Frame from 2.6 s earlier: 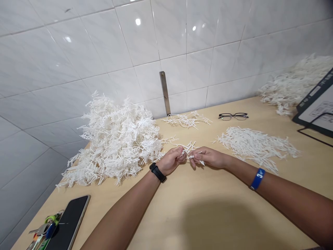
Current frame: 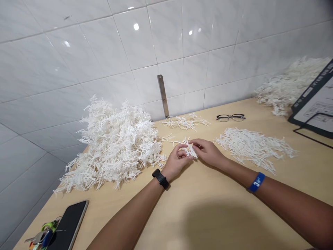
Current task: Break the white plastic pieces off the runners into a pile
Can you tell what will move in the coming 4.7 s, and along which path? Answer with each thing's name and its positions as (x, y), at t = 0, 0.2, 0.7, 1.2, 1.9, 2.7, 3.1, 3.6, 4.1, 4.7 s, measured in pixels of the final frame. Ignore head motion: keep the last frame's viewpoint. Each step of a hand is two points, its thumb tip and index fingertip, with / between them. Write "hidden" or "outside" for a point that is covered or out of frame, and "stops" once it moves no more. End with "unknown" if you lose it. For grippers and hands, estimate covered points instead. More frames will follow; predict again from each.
white plastic runner with attached pieces: (190, 151) (189, 147) (186, 147) (191, 157) (191, 162) (191, 164) (194, 165) (194, 164) (193, 159) (185, 152)
left hand: (195, 157)/(188, 148) (190, 151)/(184, 144) (185, 148)/(183, 144) (188, 153)/(188, 155) (189, 152)/(184, 162) (183, 147)/(181, 158) (191, 152)/(186, 164) (192, 154)/(192, 161) (191, 155)/(190, 159) (185, 150)/(183, 152)
right hand: (193, 148)/(188, 145) (199, 142)/(195, 137) (205, 139)/(201, 132) (187, 156)/(186, 155) (187, 160)/(192, 163) (188, 159)/(189, 163) (189, 155)/(189, 159) (202, 141)/(213, 149) (191, 148)/(198, 156) (188, 156)/(184, 146)

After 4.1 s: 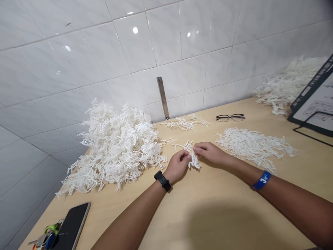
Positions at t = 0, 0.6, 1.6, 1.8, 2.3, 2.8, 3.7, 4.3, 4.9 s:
white plastic runner with attached pieces: (194, 160) (186, 153) (187, 157) (187, 157) (189, 161) (189, 164) (187, 158) (190, 165) (181, 153)
left hand: (192, 156)/(190, 160) (185, 151)/(184, 153) (187, 154)/(189, 155) (187, 153)/(188, 156) (190, 155)/(188, 159) (193, 157)/(189, 163) (187, 151)/(184, 156) (192, 157)/(189, 161) (178, 146)/(178, 152)
right hand: (192, 149)/(199, 157) (189, 157)/(184, 147) (188, 158)/(180, 152) (187, 156)/(185, 155) (189, 157)/(195, 163) (190, 157)/(197, 165) (198, 144)/(212, 148) (188, 159)/(196, 166) (203, 135)/(214, 142)

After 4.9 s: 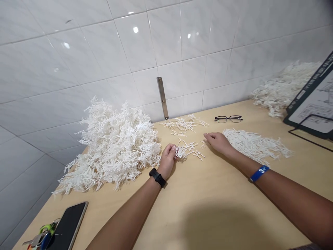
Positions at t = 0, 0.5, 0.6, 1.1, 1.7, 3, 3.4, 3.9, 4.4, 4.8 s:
white plastic runner with attached pieces: (180, 153) (176, 151) (178, 151) (186, 157) (188, 164) (185, 155) (186, 156) (188, 161) (186, 155) (187, 154)
left hand: (177, 146)/(177, 151) (172, 145)/(172, 150) (174, 145)/(174, 150) (186, 152)/(186, 155) (189, 155)/(186, 161) (187, 153)/(185, 154) (189, 155)/(186, 158) (190, 158)/(186, 161) (189, 154)/(184, 155) (189, 155)/(186, 155)
right hand: (202, 135)/(212, 142) (197, 138)/(196, 137) (202, 136)/(201, 134) (186, 156)/(185, 155) (187, 159)/(194, 166) (187, 157)/(189, 162) (188, 154)/(190, 161) (189, 160)/(195, 164) (202, 145)/(208, 150) (193, 147)/(194, 151)

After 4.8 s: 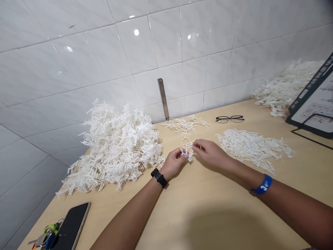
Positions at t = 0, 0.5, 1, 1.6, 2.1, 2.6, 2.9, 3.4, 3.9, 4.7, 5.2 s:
white plastic runner with attached pieces: (188, 154) (188, 158) (189, 161) (191, 161) (189, 157) (192, 168) (192, 167) (187, 159) (188, 164) (185, 164) (185, 157)
left hand: (191, 156)/(188, 156) (189, 159)/(189, 162) (192, 159)/(189, 163) (193, 160)/(189, 163) (195, 158)/(189, 161) (195, 163)/(188, 170) (193, 163)/(187, 168) (190, 154)/(186, 160) (192, 156)/(187, 164) (185, 150)/(182, 158) (187, 151)/(184, 159)
right hand: (194, 148)/(196, 151) (187, 161)/(192, 166) (190, 163)/(193, 168) (191, 161)/(197, 164) (189, 157)/(194, 161) (191, 163)/(198, 169) (193, 160)/(200, 165) (203, 141)/(213, 147) (188, 164)/(194, 170) (205, 140)/(214, 146) (183, 164)/(191, 164)

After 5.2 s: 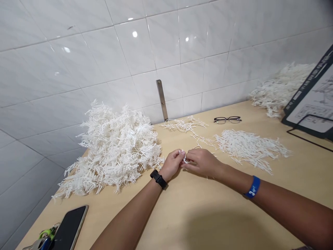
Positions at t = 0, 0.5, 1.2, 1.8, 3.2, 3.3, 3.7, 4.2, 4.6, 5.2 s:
white plastic runner with attached pieces: (184, 158) (185, 167) (175, 157) (174, 154) (185, 149) (185, 151) (185, 154) (185, 156) (186, 155) (180, 154)
left hand: (187, 152)/(184, 160) (187, 155)/(183, 162) (169, 145)/(171, 155) (168, 145)/(171, 154) (191, 157)/(181, 148) (191, 158)/(184, 152) (184, 153)/(184, 152) (186, 154)/(186, 155) (185, 155)/(187, 161) (183, 151)/(183, 156)
right hand: (183, 165)/(190, 165) (185, 162)/(188, 169) (207, 134)/(210, 143) (200, 143)/(199, 141) (186, 152)/(188, 156) (186, 152)/(188, 155) (186, 151)/(189, 155) (185, 159)/(191, 163) (187, 164)/(192, 169) (194, 151)/(200, 155)

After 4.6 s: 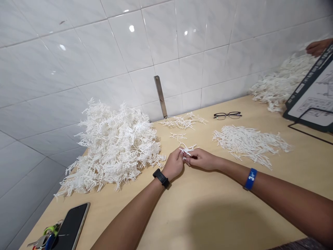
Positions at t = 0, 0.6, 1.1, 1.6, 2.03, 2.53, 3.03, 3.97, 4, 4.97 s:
white plastic runner with attached pieces: (186, 151) (179, 151) (179, 150) (182, 150) (181, 153) (181, 152) (184, 151) (177, 149) (177, 148) (184, 152)
left hand: (185, 152)/(186, 157) (183, 147)/(182, 153) (182, 148)/(185, 150) (182, 149)/(189, 147) (180, 149)/(186, 151) (181, 151)/(183, 155) (188, 151)/(186, 158) unknown
right hand: (186, 161)/(192, 166) (193, 147)/(200, 152) (190, 147)/(199, 155) (182, 158)/(192, 161) (184, 158)/(189, 165) (183, 162)/(194, 165) (188, 153)/(194, 159) (206, 135)/(212, 140) (204, 134)/(212, 140) (184, 162)/(189, 163)

